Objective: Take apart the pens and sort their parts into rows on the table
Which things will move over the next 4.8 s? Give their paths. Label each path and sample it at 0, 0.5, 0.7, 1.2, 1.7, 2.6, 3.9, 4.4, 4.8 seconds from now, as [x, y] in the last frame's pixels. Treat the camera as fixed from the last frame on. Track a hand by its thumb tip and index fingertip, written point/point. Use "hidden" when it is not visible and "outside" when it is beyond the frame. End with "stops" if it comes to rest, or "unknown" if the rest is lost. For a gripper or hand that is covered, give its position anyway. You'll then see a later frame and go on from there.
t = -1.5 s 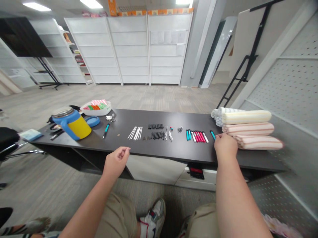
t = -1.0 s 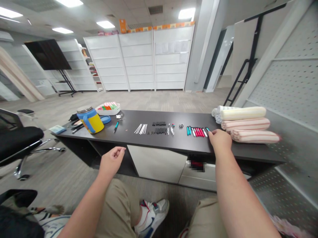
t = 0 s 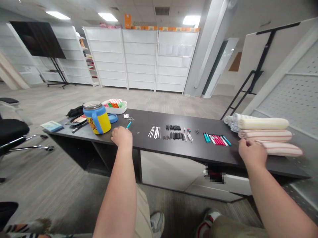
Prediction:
teal and black pen: [128, 126] [182, 138] [185, 139] [185, 137] [185, 137] [182, 136] stops
small pen push button: hidden hidden hidden hidden hidden hidden hidden [191, 141] [204, 136]
left hand: [127, 129]/[125, 130] [174, 137]/[173, 136] [180, 138]/[178, 137] [178, 136]/[177, 135] [178, 135]/[175, 135] [175, 131]/[172, 137] [174, 130]/[171, 137] stops
right hand: [242, 141]/[240, 145] [204, 143]/[199, 143] [196, 139]/[193, 148] [198, 137]/[197, 147] [197, 137]/[196, 147] [192, 140]/[190, 143] [193, 139]/[190, 140] [193, 140]/[191, 142] [203, 138]/[205, 137]

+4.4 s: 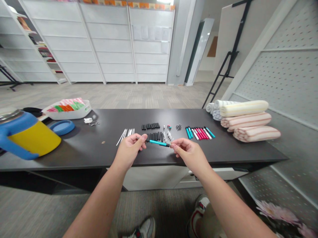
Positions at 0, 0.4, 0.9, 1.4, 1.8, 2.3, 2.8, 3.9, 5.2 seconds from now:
teal and black pen: [157, 143] [155, 141] [155, 142] [156, 143] [156, 143] [157, 146] [162, 145] [164, 147] [165, 148]
small pen push button: [170, 145] [185, 136] [172, 128] [169, 127] [169, 127] hidden hidden hidden hidden
left hand: [146, 135]/[145, 144] [146, 133]/[144, 142] [145, 134]/[145, 142] [146, 134]/[146, 142] [146, 134]/[146, 142] [152, 143]/[153, 142] [152, 142]/[151, 141] [152, 141]/[150, 144] [151, 139]/[149, 142]
right hand: [171, 144]/[171, 146] [184, 138]/[186, 136] [178, 129]/[172, 124] [176, 129]/[170, 123] [176, 129]/[169, 122] [159, 150]/[159, 155] [165, 146]/[161, 153] [163, 149]/[164, 150] [163, 150]/[163, 149]

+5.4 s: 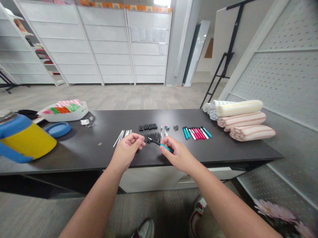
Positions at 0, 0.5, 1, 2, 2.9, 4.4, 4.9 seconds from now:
teal and black pen: [162, 146] [163, 145] [162, 146] [184, 126] [158, 145] [152, 151] [152, 150]
small metal pen tip: [144, 141] [152, 149] [152, 149] [180, 129] hidden hidden hidden
black pen grip sleeve: [156, 143] [158, 139] [157, 141] [179, 123] [154, 143] [149, 149] [149, 148]
left hand: [144, 137]/[143, 140] [151, 149]/[151, 147] [149, 152]/[150, 149] [156, 152]/[152, 155] [153, 148]/[146, 133] [151, 151]/[152, 148] [151, 150]/[152, 146]
right hand: [161, 148]/[162, 148] [153, 150]/[157, 152] [153, 149]/[156, 153] [181, 127]/[184, 130] [160, 147]/[160, 152] [151, 153]/[148, 163] [152, 151]/[150, 161]

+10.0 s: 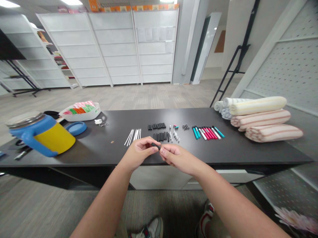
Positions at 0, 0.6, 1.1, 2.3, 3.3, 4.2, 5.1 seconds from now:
teal and black pen: [160, 149] [159, 147] [169, 147] [173, 150] stops
black pen grip sleeve: [156, 145] [154, 143] [142, 129] [148, 127] stops
left hand: [159, 148]/[160, 145] [155, 144]/[155, 141] [143, 131]/[144, 129] [148, 128]/[148, 126] [148, 130]/[149, 128] [149, 138]/[149, 134] [152, 143]/[151, 141]
right hand: [159, 149]/[165, 160] [156, 149]/[168, 158] [162, 148]/[169, 156] [163, 150]/[172, 158] [163, 150]/[171, 158] stops

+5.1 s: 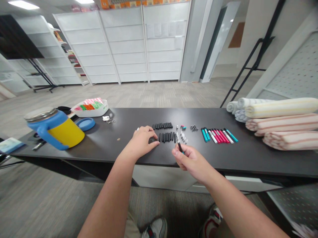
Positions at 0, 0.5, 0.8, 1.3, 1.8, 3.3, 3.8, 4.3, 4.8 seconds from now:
bunch of white pen refills: [138, 130] [138, 130] [138, 130] [141, 136] [137, 132] [128, 137] stops
left hand: [158, 142]/[157, 140] [157, 143]/[156, 139] [145, 140]/[147, 136] [139, 136]/[147, 137] [135, 134]/[140, 135] [129, 146]/[131, 140] [129, 146]/[131, 140] [131, 144]/[131, 138] [135, 143]/[135, 137]

